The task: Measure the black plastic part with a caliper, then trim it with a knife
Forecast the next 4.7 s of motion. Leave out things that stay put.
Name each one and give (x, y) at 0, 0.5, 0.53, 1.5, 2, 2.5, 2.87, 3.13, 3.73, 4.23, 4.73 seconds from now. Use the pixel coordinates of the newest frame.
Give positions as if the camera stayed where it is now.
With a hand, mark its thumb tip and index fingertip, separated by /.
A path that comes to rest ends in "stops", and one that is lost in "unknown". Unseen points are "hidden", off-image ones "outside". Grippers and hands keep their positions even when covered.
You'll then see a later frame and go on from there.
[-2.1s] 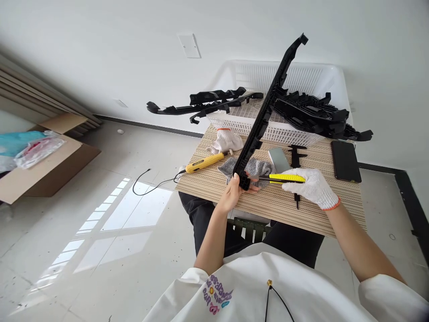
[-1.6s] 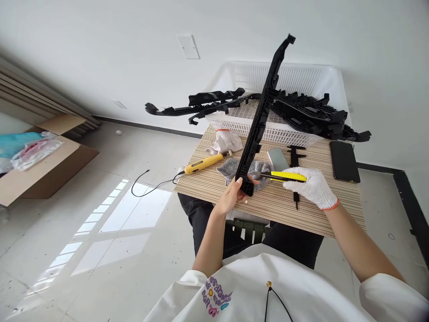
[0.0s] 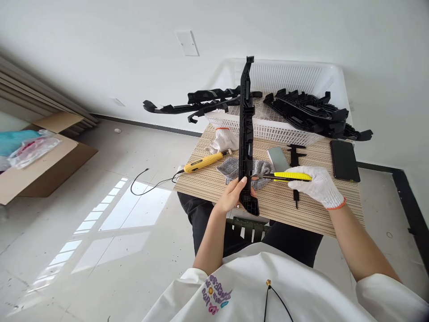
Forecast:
long black plastic part: (246, 136) (239, 148) (239, 148) (241, 162) (242, 162) (244, 163) (250, 167) (248, 172) (244, 164) (246, 163) (246, 167)
yellow utility knife: (287, 176) (284, 177) (282, 176) (279, 159) (281, 161) (282, 156) (282, 157) (282, 162) (279, 160) (284, 163) (285, 155)
left hand: (247, 175)/(257, 178) (245, 174)/(256, 180) (245, 174)/(256, 180) (252, 174)/(257, 172) (250, 168)/(256, 171) (255, 170)/(258, 166) (256, 174)/(262, 165) (251, 163)/(258, 165) (245, 140)/(252, 146) (241, 138)/(251, 154) (246, 154)/(251, 154)
right hand: (286, 181)/(284, 172) (283, 181)/(281, 173) (283, 181)/(281, 172) (283, 167)/(281, 161) (283, 166)/(280, 162) (288, 156)/(286, 160) (288, 158)/(286, 159) (287, 160)/(285, 160) (283, 160)/(282, 163) (286, 163)/(285, 162) (287, 158)/(287, 159)

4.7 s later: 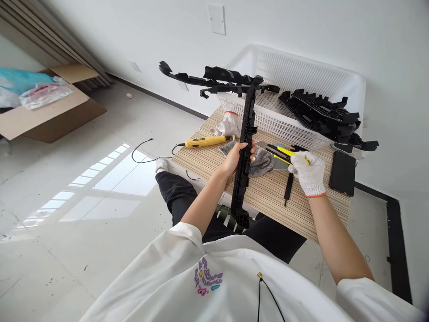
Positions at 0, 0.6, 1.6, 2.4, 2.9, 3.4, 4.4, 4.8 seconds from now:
long black plastic part: (245, 156) (246, 154) (247, 152) (249, 148) (259, 130) (251, 120) (246, 110) (258, 107)
yellow utility knife: (286, 154) (282, 157) (283, 160) (279, 164) (284, 157) (284, 169) (288, 161) (282, 163)
left hand: (248, 143)/(253, 144) (250, 133)/(254, 146) (244, 132)/(256, 147) (241, 135)/(257, 148) (256, 162)/(255, 165) (248, 158)/(247, 159) (250, 159)/(251, 168) (248, 157)/(250, 165)
right hand: (287, 157)/(287, 159) (287, 157)/(287, 160) (286, 160)/(285, 160) (277, 168)/(280, 163) (283, 161)/(290, 156) (282, 170)/(285, 167) (285, 164)/(290, 159) (281, 166)/(286, 161)

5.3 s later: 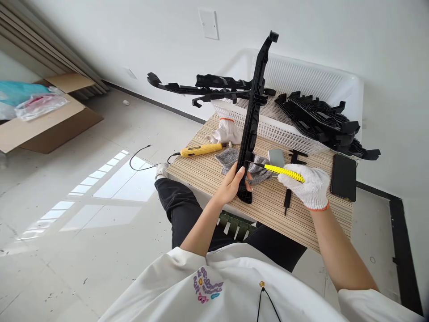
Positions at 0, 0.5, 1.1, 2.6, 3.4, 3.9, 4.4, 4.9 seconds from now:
long black plastic part: (253, 115) (248, 115) (262, 114) (269, 111) (264, 113) (249, 110) (247, 126) (245, 128)
yellow utility knife: (279, 170) (281, 168) (282, 171) (281, 173) (278, 172) (272, 170) (270, 172) (269, 174)
left hand: (246, 168)/(249, 167) (257, 188)/(256, 165) (244, 168)/(244, 173) stops
right hand: (276, 175)/(284, 167) (278, 174)/(288, 164) (278, 176)/(286, 167) (277, 178)/(285, 168) (276, 176)/(283, 168) (271, 175)/(275, 173) stops

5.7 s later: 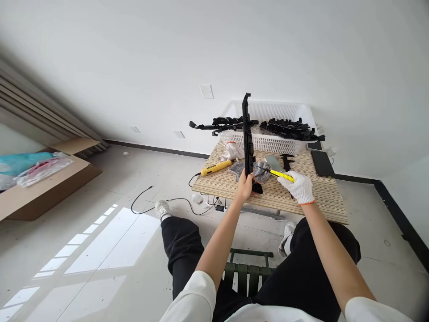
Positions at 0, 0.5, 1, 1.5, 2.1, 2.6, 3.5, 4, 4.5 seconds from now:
long black plastic part: (248, 143) (249, 138) (252, 134) (249, 133) (249, 138) (249, 138) (252, 137) stops
left hand: (254, 173)/(254, 170) (254, 167)/(254, 172) (253, 165)/(253, 170) (251, 166)/(253, 171) (249, 168)/(252, 173) (241, 167)/(255, 176) (261, 176)/(257, 171) (257, 172)/(254, 167) (253, 169)/(254, 168)
right hand: (276, 178)/(281, 177) (279, 176)/(284, 176) (280, 175)/(285, 175) (280, 174)/(287, 174) (284, 173)/(289, 173) (283, 176)/(286, 176) (280, 179)/(282, 184) stops

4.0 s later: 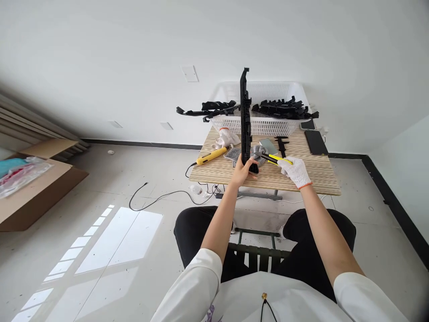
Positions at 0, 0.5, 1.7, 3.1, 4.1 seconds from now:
yellow utility knife: (276, 159) (275, 160) (275, 161) hidden (279, 172)
left hand: (254, 156)/(251, 151) (250, 153)/(251, 153) (246, 153)/(253, 154) (249, 158)/(251, 156) (244, 163)/(245, 163)

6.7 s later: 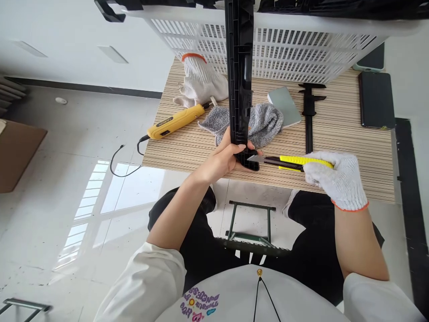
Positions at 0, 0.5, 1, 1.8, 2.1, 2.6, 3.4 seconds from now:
long black plastic part: (239, 52) (236, 58) (247, 62) (253, 57) (251, 58) (243, 62) (244, 60)
left hand: (245, 146)/(250, 127) (249, 159)/(250, 127) (253, 159)/(255, 136) (250, 140)/(258, 130) (248, 141)/(256, 129) (245, 145)/(253, 132) (253, 143)/(257, 129)
right hand: (301, 161)/(301, 162) (304, 165)/(304, 166) (306, 169)/(306, 171) (304, 166)/(302, 167) (305, 164)/(304, 167) (304, 172)/(301, 172) (302, 166)/(302, 166)

